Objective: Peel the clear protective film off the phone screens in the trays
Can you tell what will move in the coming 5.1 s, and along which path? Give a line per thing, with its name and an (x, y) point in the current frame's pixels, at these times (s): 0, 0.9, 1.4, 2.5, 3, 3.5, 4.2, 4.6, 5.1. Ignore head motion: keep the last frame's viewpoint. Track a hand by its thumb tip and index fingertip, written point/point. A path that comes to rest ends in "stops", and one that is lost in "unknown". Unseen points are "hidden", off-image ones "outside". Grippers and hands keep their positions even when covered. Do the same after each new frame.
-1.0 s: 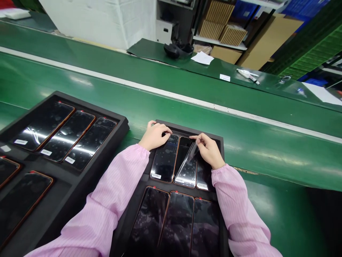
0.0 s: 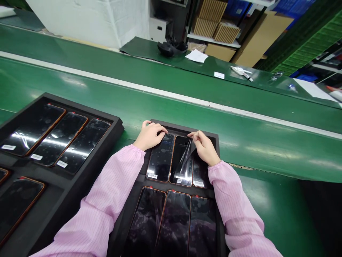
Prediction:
clear protective film with label: (185, 161) (183, 162) (184, 162) (182, 164) (183, 165) (182, 163) (178, 168) stops
clear protective film with label: (161, 158) (161, 158) (161, 158) (161, 158) (161, 158) (161, 158) (161, 156) (162, 157) (168, 157)
left hand: (163, 132)/(167, 135) (164, 134)/(167, 135) (164, 134)/(166, 135) (164, 133)/(167, 135) (163, 131)/(167, 133) (165, 130)/(166, 136) (150, 123)/(154, 120) stops
right hand: (194, 138)/(196, 142) (186, 147)/(182, 142) (188, 143)/(186, 134) (178, 188)/(175, 168) (177, 187)/(175, 173) (181, 181)/(176, 166) (162, 136)/(163, 131) (165, 138)/(164, 140) (174, 137)/(179, 136)

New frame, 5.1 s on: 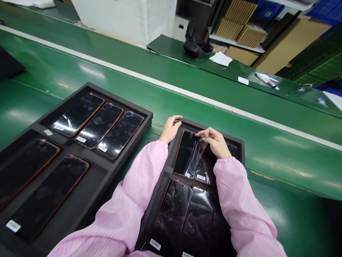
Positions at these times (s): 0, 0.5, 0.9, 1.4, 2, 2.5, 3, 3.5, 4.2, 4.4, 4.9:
orange-edged smartphone: (186, 153) (186, 153) (186, 153) (188, 160) (264, 180) (272, 208) (290, 213) (277, 217) (267, 213) (268, 215) (263, 208)
clear protective film with label: (195, 157) (198, 157) (194, 157) (190, 161) (269, 184) (283, 215) (298, 217) (281, 220) (283, 226) (303, 240) hidden
left hand: (179, 123)/(183, 118) (178, 123)/(183, 119) (189, 138)/(189, 132) (193, 138)/(192, 135) (254, 199)/(259, 177) outside/(303, 239) (276, 256)/(283, 207) (280, 203)/(301, 247) (255, 183)/(301, 247) (257, 183)/(299, 247) (251, 180)/(292, 236)
right hand: (203, 139)/(208, 139) (204, 138)/(209, 138) (202, 138)/(205, 138) (196, 140)/(198, 138) (323, 137)/(309, 151) (312, 167)/(286, 164) outside/(330, 171) outside/(329, 179) outside/(334, 203) outside unknown

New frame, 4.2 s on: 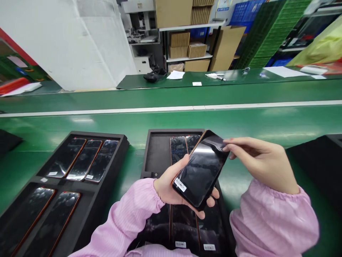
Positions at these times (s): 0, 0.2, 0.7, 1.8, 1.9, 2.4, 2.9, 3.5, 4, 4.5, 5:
orange-edged smartphone: (201, 169) (201, 170) (201, 167) (203, 170) (203, 170) (203, 170) (203, 170) (203, 171) (195, 166) (192, 158) (196, 166)
clear protective film with label: (202, 171) (205, 172) (253, 187) (204, 172) (205, 172) (205, 173) (205, 172) (205, 171) (195, 166) (192, 159) (197, 151)
left hand: (186, 152)/(218, 180) (186, 152)/(218, 181) (186, 151)/(216, 176) (187, 155)/(219, 179) (187, 155)/(220, 180) (187, 155)/(219, 181) (189, 157)/(221, 184) (192, 195)/(220, 197) (189, 156)/(214, 175) (178, 149)/(215, 166) (184, 162)/(213, 178)
right hand: (229, 147)/(226, 144) (244, 146)/(240, 142) (279, 160)/(277, 157) (229, 141)/(224, 140) (229, 141)/(225, 140) (230, 142)/(225, 142) (229, 143)/(224, 143) (221, 148)/(220, 137) (199, 161)/(197, 144) (195, 185)/(187, 166) (205, 159)/(202, 147)

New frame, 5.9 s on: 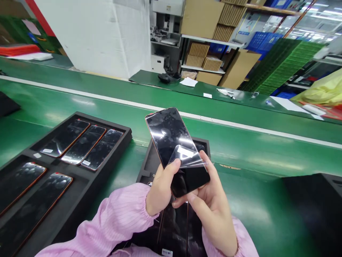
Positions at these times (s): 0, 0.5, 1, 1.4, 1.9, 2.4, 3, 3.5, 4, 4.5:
orange-edged smartphone: (177, 152) (173, 151) (169, 149) (177, 154) (175, 152) (173, 153) (181, 156) stops
clear protective film with label: (175, 142) (171, 143) (168, 145) (175, 148) (173, 147) (172, 146) (180, 149) stops
left hand: (178, 157)/(190, 160) (180, 162)/(192, 159) (180, 169)/(180, 160) (183, 164)/(194, 166) (185, 171)/(194, 168) (185, 167)/(188, 172) (184, 169)/(189, 173) (186, 175)/(193, 177) (183, 172)/(190, 162) (185, 173)/(197, 171)
right hand: (188, 186)/(202, 153) (186, 190)/(200, 160) (195, 187)/(199, 161) (201, 188)/(201, 161) (200, 195)/(205, 166) (182, 195)/(204, 163) (181, 205)/(210, 168) (187, 202)/(211, 169) (216, 198)/(210, 172) (210, 201)/(212, 172)

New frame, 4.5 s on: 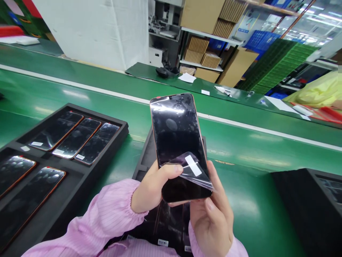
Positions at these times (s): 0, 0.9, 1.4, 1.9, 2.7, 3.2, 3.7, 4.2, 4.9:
orange-edged smartphone: (180, 148) (181, 150) (181, 150) (182, 149) (183, 148) (192, 165) (196, 184) (193, 182) (191, 179)
clear protective film with label: (180, 142) (180, 145) (181, 144) (181, 144) (183, 142) (193, 161) (199, 180) (196, 178) (194, 175)
left hand: (184, 166)/(195, 164) (185, 169)/(188, 174) (186, 168)/(194, 173) (185, 173)/(186, 178) (187, 167)/(189, 160) (192, 177)/(193, 174) (191, 189)/(198, 192) (189, 186)/(196, 189) unknown

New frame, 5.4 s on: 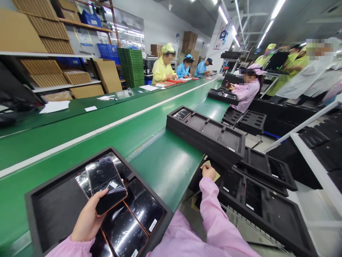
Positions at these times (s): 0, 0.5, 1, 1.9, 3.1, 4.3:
orange-edged smartphone: (106, 185) (107, 183) (102, 182) (96, 183) (97, 183) (100, 181)
clear protective film with label: (105, 180) (106, 178) (100, 177) (94, 179) (95, 180) (98, 179)
yellow sticker sheet: (211, 171) (205, 167) (195, 173) stops
small red sticker: hidden hidden (140, 192) (129, 190) (126, 193) (122, 194)
left hand: (108, 190)/(109, 188) (109, 188)/(113, 187) (106, 190)/(119, 181) (102, 191)/(113, 182) stops
right hand: (203, 164)/(205, 165) (210, 163)/(210, 166) (141, 187)/(144, 189) (131, 188)/(131, 189) (126, 192)/(124, 195) (124, 194)/(122, 194)

